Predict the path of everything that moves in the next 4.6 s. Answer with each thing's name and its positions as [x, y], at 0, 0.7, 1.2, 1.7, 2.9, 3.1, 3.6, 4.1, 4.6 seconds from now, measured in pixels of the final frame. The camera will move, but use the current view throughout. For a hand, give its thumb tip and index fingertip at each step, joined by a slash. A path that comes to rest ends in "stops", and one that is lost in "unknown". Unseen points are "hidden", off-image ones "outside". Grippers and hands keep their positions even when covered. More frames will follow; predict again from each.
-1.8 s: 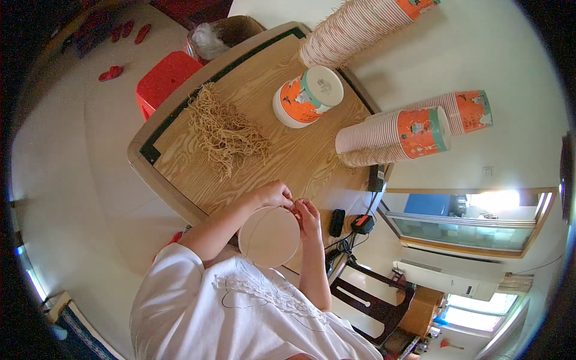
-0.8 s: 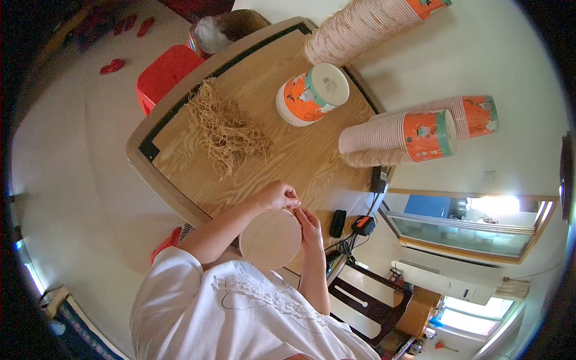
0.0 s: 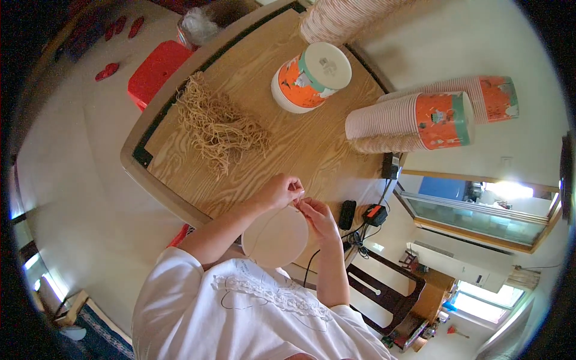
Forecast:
orange and green paper bucket: [275, 236] [275, 237] [278, 246] [285, 227] [264, 227] stops
left hand: [303, 192]/[299, 194] [298, 194]/[297, 189] [303, 226]/[314, 207] [259, 216]/[268, 199] [231, 230]/[238, 214] [238, 241]/[243, 221] [263, 257]/[259, 246] [262, 257]/[259, 248] [259, 261]/[257, 252]
right hand: [303, 202]/[298, 203] [300, 211]/[298, 213] [306, 234]/[304, 225] [320, 223]/[314, 223] [277, 244]/[279, 240] [274, 244]/[276, 240] [272, 249]/[272, 245] [274, 254]/[273, 249] [274, 254]/[274, 249]

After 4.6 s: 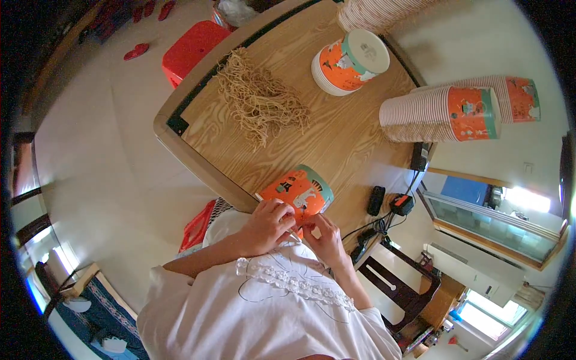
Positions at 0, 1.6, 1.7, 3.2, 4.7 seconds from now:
orange and green paper bucket: [298, 196] [299, 191] [298, 191] [302, 182] [515, 117]
left hand: [291, 234]/[289, 225] [293, 228]/[293, 219] [295, 227]/[295, 218] [279, 202]/[291, 178] [277, 194]/[282, 181]
right hand: [305, 229]/[306, 223] [310, 217]/[312, 213] [311, 218]/[312, 213] [313, 205]/[312, 199] [524, 138]/[536, 126]

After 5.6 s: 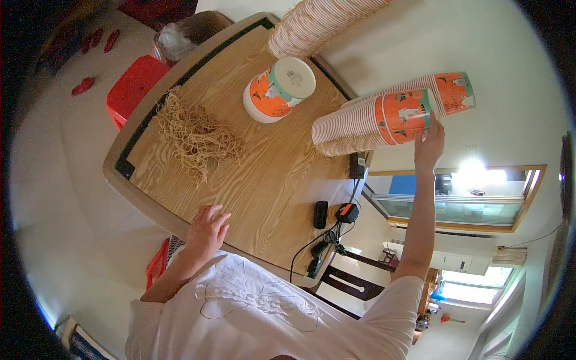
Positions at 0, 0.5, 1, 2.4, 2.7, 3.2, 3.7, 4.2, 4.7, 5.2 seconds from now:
left hand: [226, 227]/[227, 215] [227, 228]/[228, 215] [229, 228]/[230, 215] [360, 148]/[360, 145] [373, 141]/[375, 136] [368, 135]/[374, 128] [364, 137]/[372, 130] [367, 138]/[374, 131] [368, 139]/[374, 131] [377, 142]/[383, 133]
right hand: [424, 128]/[433, 112] [417, 131]/[427, 113] [408, 129]/[424, 114] [393, 139]/[396, 137] [383, 144]/[389, 141] [383, 137]/[387, 136] [384, 139]/[387, 139] [389, 138]/[391, 137] [385, 137]/[388, 135] [381, 144]/[385, 142]

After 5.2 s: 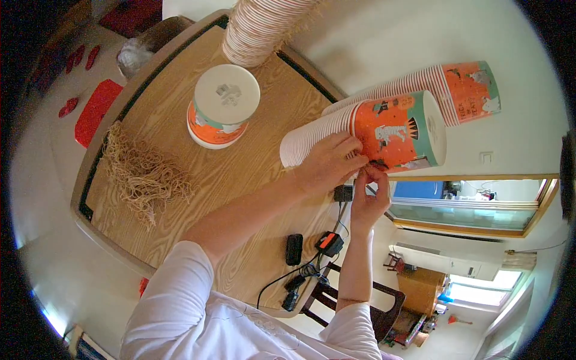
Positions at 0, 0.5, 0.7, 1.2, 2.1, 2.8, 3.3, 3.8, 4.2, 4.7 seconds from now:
orange and green paper bucket: [224, 102] [224, 102] [224, 102] [224, 102] [230, 110] [244, 105] [219, 239] [202, 259] stops
left hand: [355, 173]/[363, 161] [354, 168]/[363, 157] [352, 171]/[359, 162] [232, 185]/[232, 177] [190, 118]/[188, 119] [195, 112]/[193, 114] [181, 198]/[183, 188] [152, 210]/[152, 207] [154, 176]/[153, 172] [112, 256]/[111, 252]
right hand: [362, 173]/[368, 171] [372, 173]/[377, 169] [420, 171]/[435, 155] [362, 179]/[378, 164] [257, 133]/[257, 138] [267, 130]/[262, 130] [269, 219]/[259, 213] [239, 263]/[234, 257] [249, 273]/[253, 261] [238, 285]/[236, 279]

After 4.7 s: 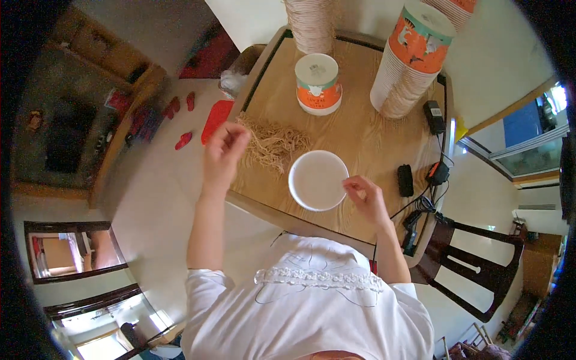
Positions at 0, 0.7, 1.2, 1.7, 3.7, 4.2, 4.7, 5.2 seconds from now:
orange and green paper bucket: [319, 180] [319, 180] [319, 180] [319, 180] [317, 206] [310, 210] stops
piece of tan twine: [249, 135] [287, 230] [294, 214] [222, 222] [296, 195] [296, 190] [314, 196] [316, 199]
left hand: [247, 136]/[246, 137] [266, 217]/[269, 232] [274, 197]/[283, 206] [213, 218]/[221, 222] [301, 199]/[302, 195] [298, 194]/[293, 186] [307, 197]/[307, 196] [316, 201]/[317, 199]
right hand: [348, 190]/[345, 185] [290, 238]/[283, 239] [313, 223]/[309, 214] [400, 288]/[393, 280] [355, 232]/[353, 220] [333, 196]/[329, 184] [318, 196]/[320, 178] [326, 201]/[328, 200]

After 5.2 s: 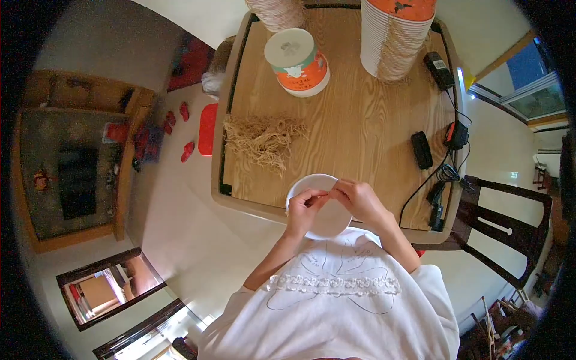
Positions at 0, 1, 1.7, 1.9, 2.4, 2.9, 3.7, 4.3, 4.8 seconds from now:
orange and green paper bucket: [320, 208] [320, 207] [319, 207] [319, 207] [321, 208] [343, 212] stops
piece of tan twine: [324, 195] [329, 189] [334, 182] [337, 179] [334, 177] [327, 175] [326, 170] [325, 184] [328, 174]
left hand: [324, 197]/[325, 194] [330, 192]/[328, 191] [333, 184]/[331, 184] [333, 185]/[332, 184] [327, 181]/[327, 173] [325, 179]/[322, 177] [326, 172]/[325, 173] [314, 187]/[314, 182] [320, 179]/[325, 177]
right hand: [335, 196]/[337, 193] [347, 178]/[348, 176] [344, 180]/[341, 176] [345, 181]/[341, 177] [342, 173]/[342, 171] [333, 171]/[335, 169] [329, 165]/[332, 167] [337, 171]/[341, 169] [336, 172]/[338, 171]

